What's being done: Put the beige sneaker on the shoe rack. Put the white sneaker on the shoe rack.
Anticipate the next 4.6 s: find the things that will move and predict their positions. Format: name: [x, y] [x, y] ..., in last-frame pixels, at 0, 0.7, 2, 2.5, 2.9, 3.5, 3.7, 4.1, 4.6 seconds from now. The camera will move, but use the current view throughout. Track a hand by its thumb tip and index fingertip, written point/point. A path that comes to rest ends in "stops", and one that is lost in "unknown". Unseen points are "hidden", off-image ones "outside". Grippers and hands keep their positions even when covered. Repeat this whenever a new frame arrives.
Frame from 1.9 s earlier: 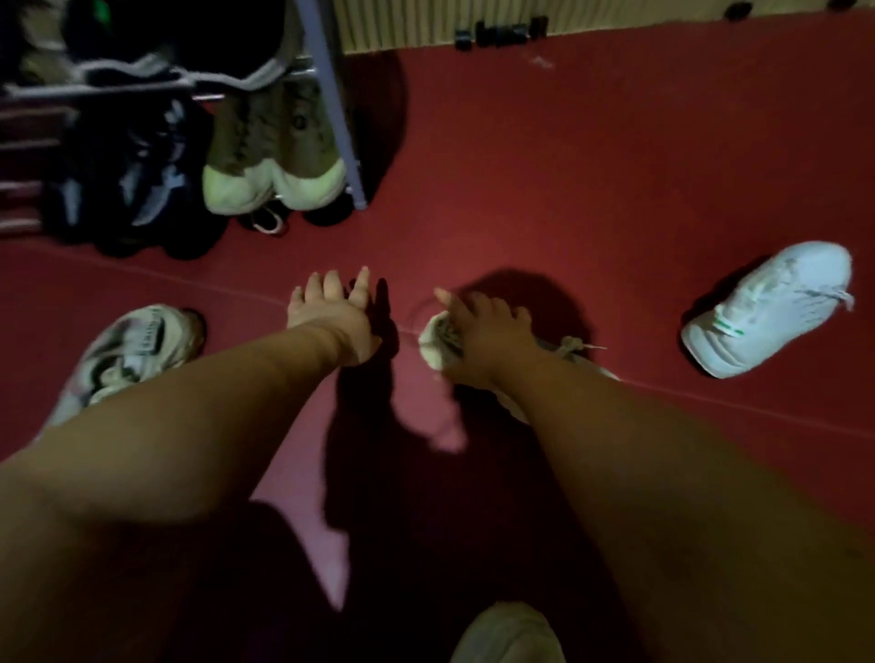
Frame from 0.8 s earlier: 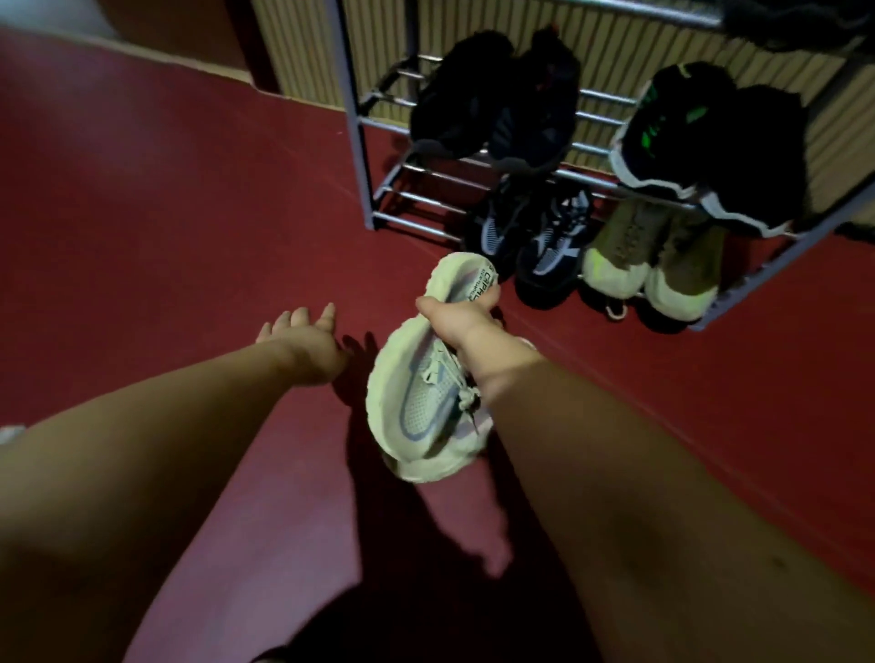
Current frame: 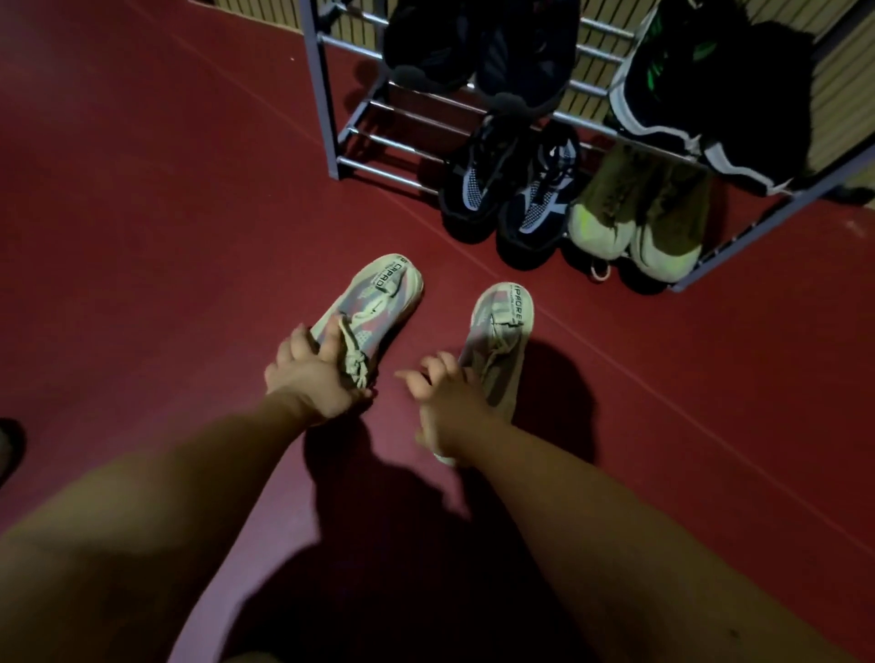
beige sneaker: [489, 366] [504, 352] [481, 171] [457, 155] [435, 154] [437, 147] stops
beige sneaker: [358, 328] [365, 339] [364, 144] [377, 127] [375, 135] stops
left hand: [374, 388]/[332, 308] [380, 420]/[359, 332] [396, 179]/[360, 143] [404, 162]/[380, 126] [369, 183]/[380, 149] [264, 286]/[233, 230] [221, 317]/[179, 260] [84, 408]/outside outside
right hand: [416, 421]/[399, 361] [457, 404]/[522, 350] [452, 203]/[505, 154] [412, 158]/[462, 133] [403, 163]/[439, 154] [299, 238]/[321, 174] [259, 281]/[278, 221] [174, 355]/[183, 289] [152, 376]/[158, 314]

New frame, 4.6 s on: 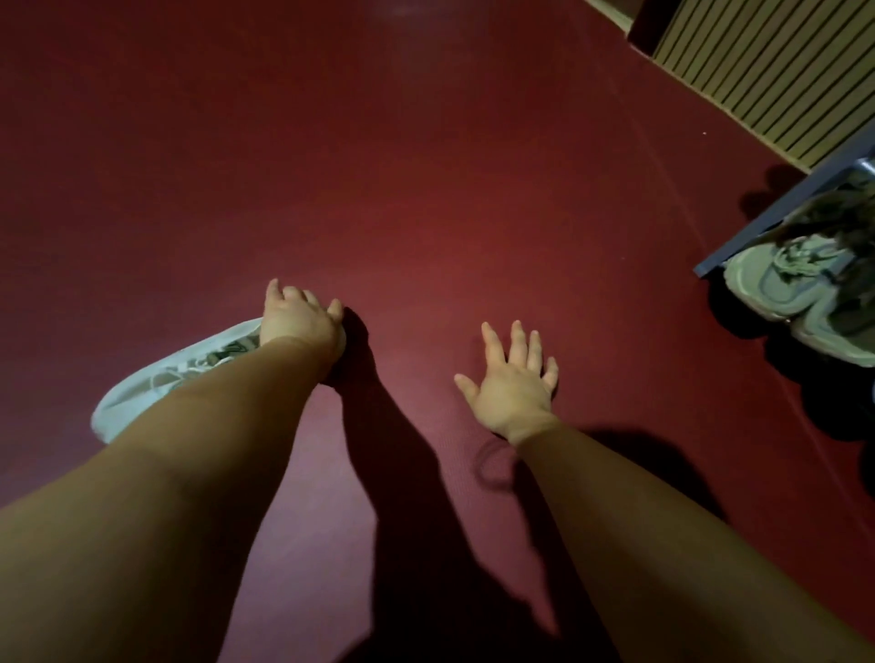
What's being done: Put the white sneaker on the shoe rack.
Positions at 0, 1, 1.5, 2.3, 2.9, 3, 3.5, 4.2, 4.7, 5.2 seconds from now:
white perforated sneaker with green trim: [205, 372] [629, 430] [600, 424] [600, 424] [600, 424] [600, 424] [600, 424] [600, 424] [600, 424] [576, 449]
left hand: [323, 334]/[333, 290] [730, 499]/[747, 432] [857, 639]/outside outside outside outside outside outside outside [638, 548]/[674, 430]
right hand: [459, 369]/[489, 318] [854, 576]/outside outside outside outside outside outside outside outside [818, 638]/outside

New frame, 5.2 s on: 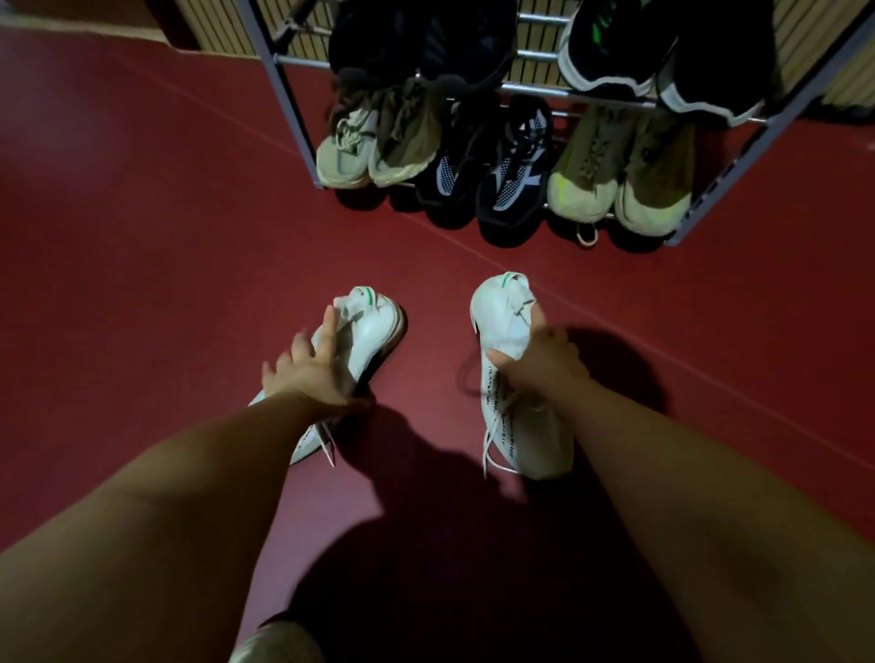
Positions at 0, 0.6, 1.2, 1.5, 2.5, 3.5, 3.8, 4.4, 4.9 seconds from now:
white perforated sneaker with green trim: [520, 376] [526, 379] [522, 374] [518, 372] [502, 357] [492, 350] [501, 342] [536, 293] [498, 141]
white perforated sneaker with green trim: [332, 366] [459, 309] [648, 386] [656, 393] [603, 366] [610, 362] [630, 350] [684, 305] [770, 130]
left hand: [372, 393]/[328, 303] [509, 324]/[437, 231] [607, 352]/[547, 284] [598, 417]/[528, 328] [546, 404]/[493, 327] [523, 402]/[487, 325] [536, 384]/[496, 309] [553, 381]/[515, 272] [538, 268]/[467, 141]
right hand: [487, 350]/[534, 300] [571, 310]/[598, 295] [658, 365]/[668, 340] [654, 374]/[692, 357] [580, 397]/[615, 341] [569, 400]/[625, 340] [581, 376]/[637, 335] [603, 361]/[664, 304] [623, 254]/[701, 192]

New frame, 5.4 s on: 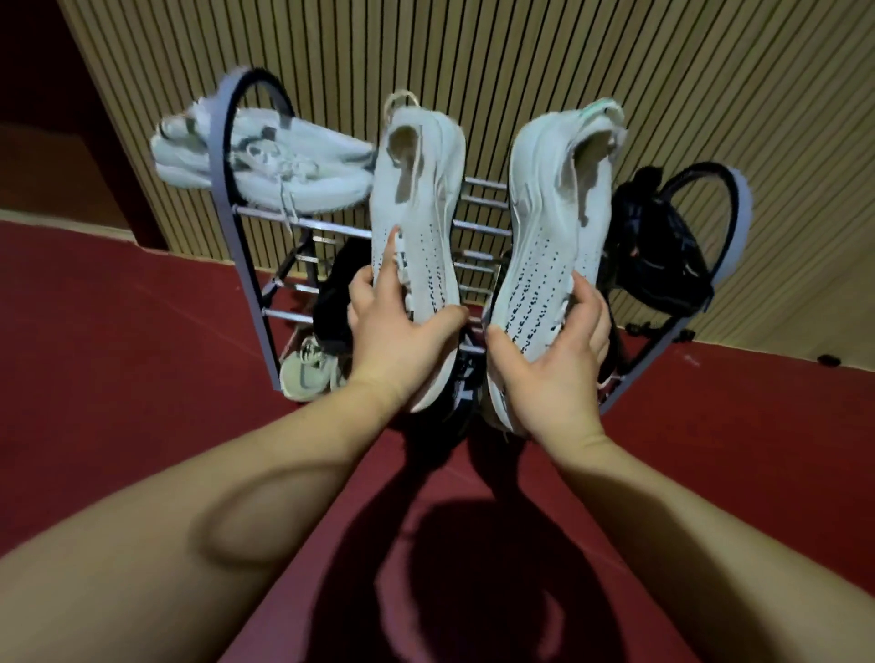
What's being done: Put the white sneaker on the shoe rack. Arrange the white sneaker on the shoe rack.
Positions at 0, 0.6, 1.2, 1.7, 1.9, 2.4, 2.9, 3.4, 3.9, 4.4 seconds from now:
white perforated sneaker with green trim: [414, 246] [421, 144] [428, 171] [424, 170] [404, 168] stops
white perforated sneaker with green trim: [554, 253] [526, 173] [498, 212] [500, 219] [493, 187] [521, 250] stops
white sneaker with black lettering: [267, 175] [267, 175] [267, 175] [267, 175] [267, 175] [280, 186] [358, 184] [422, 122] [451, 169] [472, 180]
left hand: [462, 309]/[401, 250] [454, 179]/[413, 134] [433, 274]/[443, 204] [428, 258]/[448, 214] [356, 121]/[375, 77] [268, 81]/[259, 63] [280, 92]/[261, 60] [280, 95]/[261, 63] [277, 90]/[259, 59] [275, 89]/[259, 63]
right hand: [489, 329]/[562, 272] [488, 182]/[549, 146] [469, 221]/[503, 197] [473, 228]/[508, 209] [440, 173]/[472, 148] [291, 227]/[318, 154] [397, 214]/[409, 150] [408, 168]/[367, 109] [439, 218]/[389, 170] [380, 149]/[370, 124]

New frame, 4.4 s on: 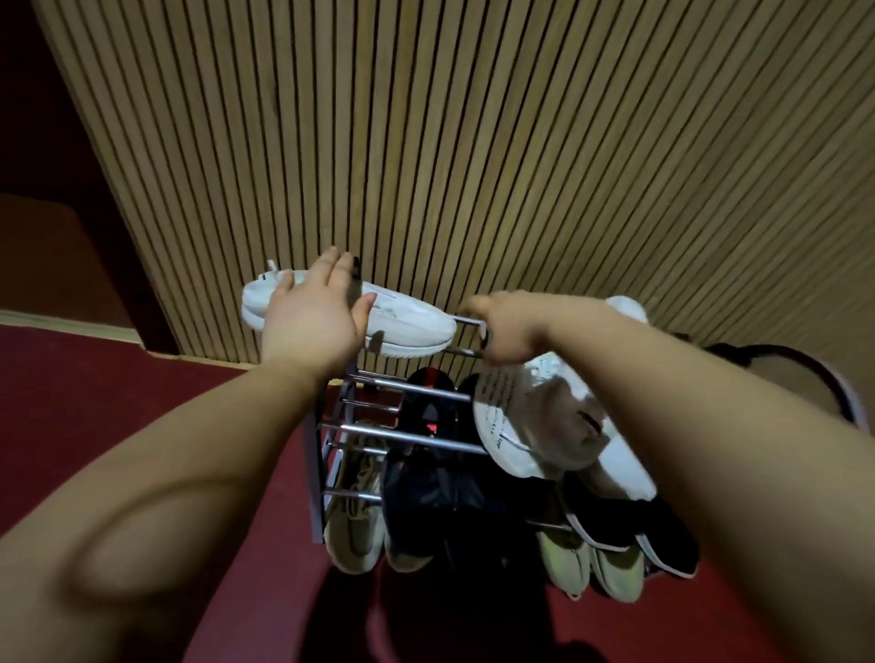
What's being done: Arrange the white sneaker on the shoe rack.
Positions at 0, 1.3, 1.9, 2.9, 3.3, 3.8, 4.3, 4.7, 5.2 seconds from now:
white sneaker with black lettering: [581, 396] [581, 396] [581, 396] [604, 382] [607, 383] [614, 363] [460, 361] [456, 365] [450, 362]
white sneaker with black lettering: [362, 317] [499, 302] [532, 343] [396, 345] [390, 348] [388, 350] [410, 351] stops
left hand: [369, 289]/[345, 249] [373, 287]/[349, 244] [398, 308]/[368, 256] [418, 406]/[365, 343] [408, 406]/[405, 340] [417, 406]/[401, 342] [342, 306]/[307, 246] [342, 314]/[320, 263] [336, 319]/[315, 260]
right hand: [482, 353]/[459, 307] [491, 344]/[446, 280] [573, 388]/[531, 340] [536, 443]/[585, 390] [532, 443]/[587, 390] [551, 430]/[599, 378] [410, 430]/[455, 361] [421, 442]/[457, 391] [399, 441]/[440, 383]

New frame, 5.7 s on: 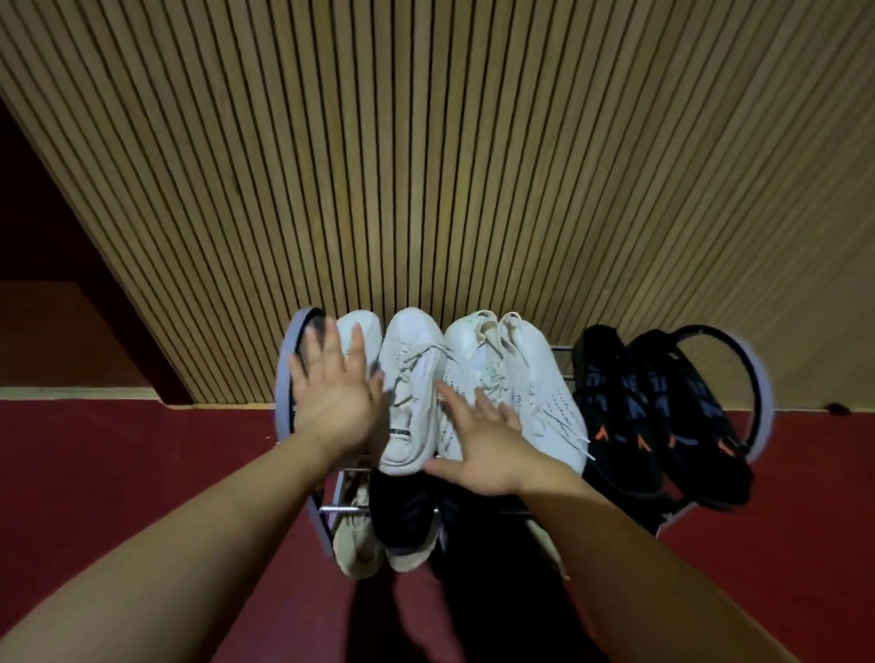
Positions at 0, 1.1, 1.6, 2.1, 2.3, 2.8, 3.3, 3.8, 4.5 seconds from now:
white perforated sneaker with green trim: [474, 372] [474, 372] [474, 372] [474, 372] [474, 372] [474, 372] [474, 372] [470, 394] [482, 393]
white perforated sneaker with green trim: [541, 391] [543, 384] [570, 394] [629, 377] [645, 389] [624, 391] [623, 380] stops
left hand: [379, 361]/[350, 314] [444, 397]/[423, 365] [457, 396]/[425, 362] [494, 405]/[465, 366] [503, 420]/[472, 385] [496, 418]/[472, 383] [456, 404]/[434, 365] [449, 403]/[428, 364] [457, 402]/[438, 371]
right hand: [424, 456]/[441, 373] [517, 459]/[528, 384] [540, 414]/[567, 348] [650, 406]/[605, 325] [603, 427]/[564, 351] [639, 413]/[567, 402] [540, 447]/[501, 379] [469, 388]/[472, 372] [504, 385]/[481, 372]

